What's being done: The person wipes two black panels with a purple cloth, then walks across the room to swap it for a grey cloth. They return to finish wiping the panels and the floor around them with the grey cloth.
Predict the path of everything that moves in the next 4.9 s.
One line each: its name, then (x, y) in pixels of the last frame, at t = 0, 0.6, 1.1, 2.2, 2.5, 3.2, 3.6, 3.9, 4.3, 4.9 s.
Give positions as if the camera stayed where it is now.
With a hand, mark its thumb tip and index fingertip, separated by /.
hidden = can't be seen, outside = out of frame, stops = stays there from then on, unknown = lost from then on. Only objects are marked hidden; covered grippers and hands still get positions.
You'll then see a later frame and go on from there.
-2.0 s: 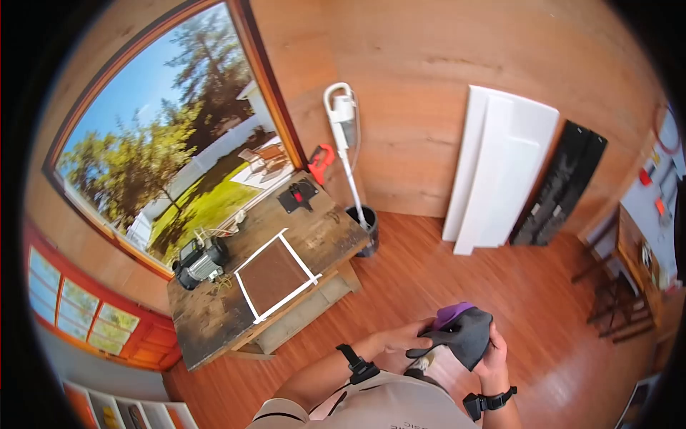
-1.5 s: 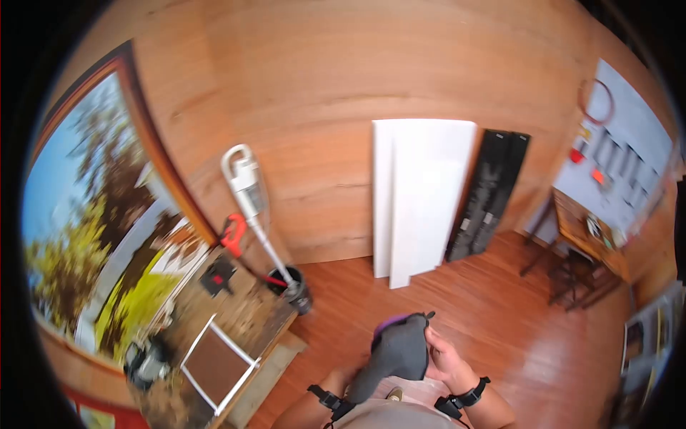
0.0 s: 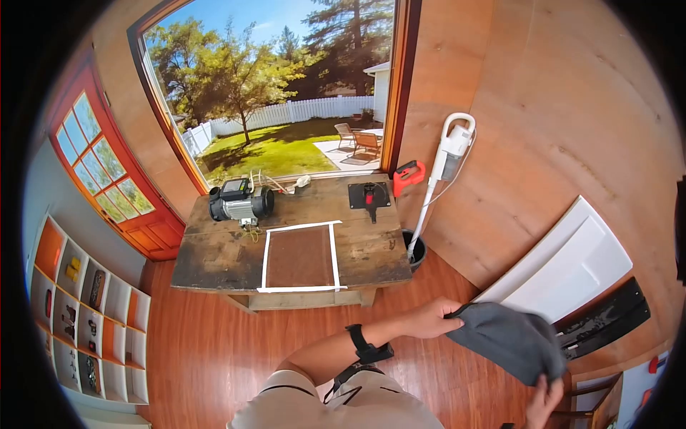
purple cloth with grey backing: (508, 339) (511, 372) (499, 384) outside (497, 406) (539, 395) (566, 398) (574, 388) (590, 373) (635, 328)
left hand: (460, 325)/(467, 324) (472, 325)/(481, 333) (468, 326)/(471, 328) outside/(497, 425) (519, 401)/(513, 396) (580, 345)/(576, 344) (630, 313)/(630, 311) (640, 299)/(643, 297) (643, 307)/(649, 304) (639, 306)/(646, 306)
right hand: (543, 379)/(550, 366) (550, 388)/(556, 378) (539, 395)/(537, 396) outside/(496, 428) (494, 410)/(488, 406) (545, 397)/(540, 393) (569, 401)/(567, 397) (577, 391)/(575, 388) (593, 376)/(589, 374) (632, 326)/(636, 323)

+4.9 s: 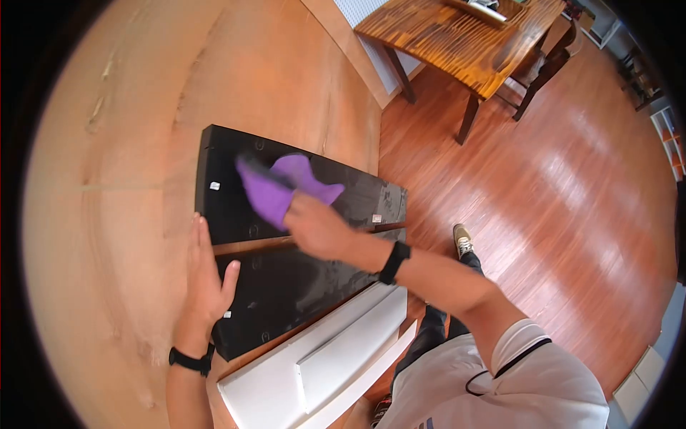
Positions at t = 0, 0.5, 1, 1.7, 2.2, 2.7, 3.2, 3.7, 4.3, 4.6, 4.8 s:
purple cloth with grey backing: (284, 189) (366, 195) (319, 183) (312, 206) (382, 212) (294, 226) (350, 186) (351, 178) (328, 186) (369, 192) (387, 209)
left hand: (229, 263)/(202, 220) (242, 261)/(197, 223) (236, 273)/(193, 235) (238, 264)/(194, 229) (234, 264)/(191, 230) (224, 270)/(189, 232) (223, 272)/(188, 232) (229, 271)/(197, 227) (234, 249)/(188, 221) (219, 264)/(184, 230) (224, 259)/(189, 226)
right hand: (292, 225)/(271, 210) (363, 216)/(359, 197) (307, 218)/(308, 189) (299, 253)/(294, 217) (366, 204)/(367, 211) (288, 273)/(291, 230) (325, 195)/(336, 187) (326, 191)/(339, 177) (316, 219)/(315, 191) (368, 203)/(367, 198) (393, 221)/(389, 219)

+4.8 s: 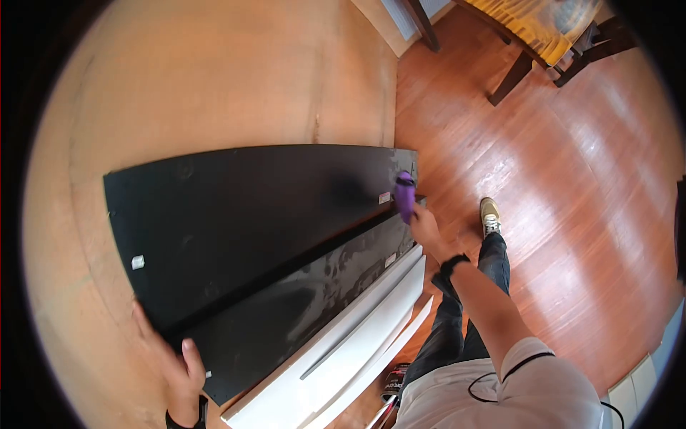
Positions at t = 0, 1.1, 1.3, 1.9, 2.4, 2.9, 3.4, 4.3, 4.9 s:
purple cloth with grey backing: (405, 196) (362, 227) (307, 280) (384, 253) (270, 342) (342, 284) (279, 339) (187, 391) (189, 368)
left hand: (184, 340)/(136, 307) (174, 352)/(136, 312) (175, 352)/(136, 310) (174, 353)/(137, 310) (175, 353)/(138, 309) (175, 352)/(140, 311) (171, 365)/(135, 315) (147, 358)/(135, 309) (155, 319)/(147, 287)
right hand: (412, 214)/(407, 210) (361, 241)/(349, 231) (301, 304)/(281, 283) (370, 260)/(374, 243) (271, 362)/(259, 360) (335, 299)/(332, 289) (274, 356)/(263, 352) (203, 397)/(183, 390) (205, 379)/(187, 368)

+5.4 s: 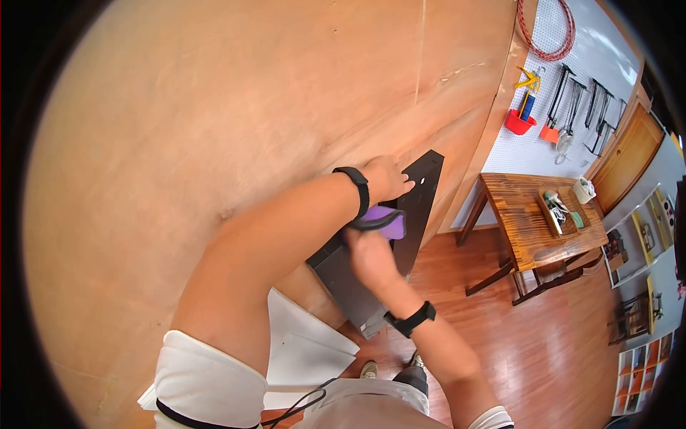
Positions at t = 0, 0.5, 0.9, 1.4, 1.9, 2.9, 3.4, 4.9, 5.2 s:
purple cloth with grey backing: (378, 222) (346, 284) (402, 221) (395, 207) (426, 254) (433, 252) (479, 296) (467, 338) (478, 353)
left hand: (372, 202)/(411, 184) (369, 202)/(412, 179) (366, 206)/(403, 178) (371, 203)/(410, 176) (377, 203)/(409, 180) (382, 202)/(410, 178) (459, 222)/(460, 208) (468, 328)/(467, 313) (474, 348)/(467, 337)
right hand: (354, 241)/(352, 236) (368, 285)/(357, 272) (383, 231)/(384, 229) (386, 214)/(386, 208) (433, 233)/(434, 229) (437, 253)/(434, 251) (488, 293)/(487, 289) (469, 338)/(465, 329) (486, 352)/(481, 344)

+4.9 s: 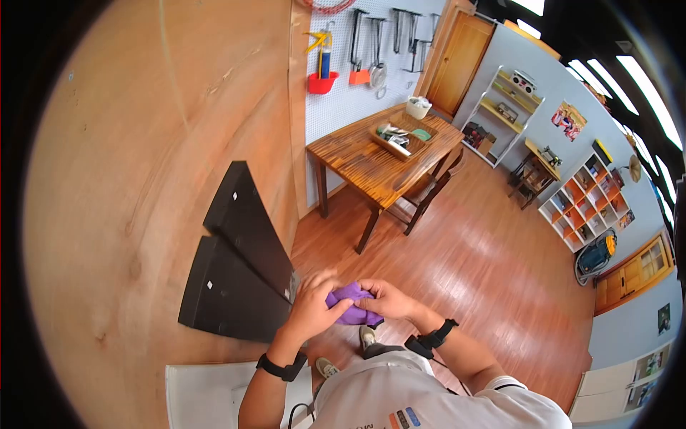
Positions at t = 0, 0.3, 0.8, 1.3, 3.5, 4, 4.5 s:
purple cloth with grey backing: (353, 305) (376, 307) (407, 301) (377, 302) hidden hidden (323, 315)
left hand: (344, 297)/(335, 285) (367, 307)/(355, 301) (354, 299)/(348, 293) (222, 251)/(215, 224) unknown
right hand: (355, 303)/(346, 297) (383, 302)/(375, 298) (412, 293)/(410, 294) (378, 294)/(374, 293) unknown

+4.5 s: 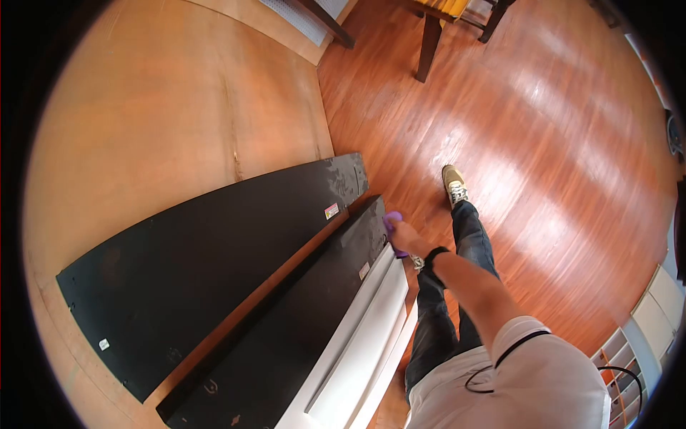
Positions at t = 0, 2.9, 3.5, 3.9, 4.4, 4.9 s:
purple cloth with grey backing: (394, 231) hidden hidden hidden (404, 253) (436, 231)

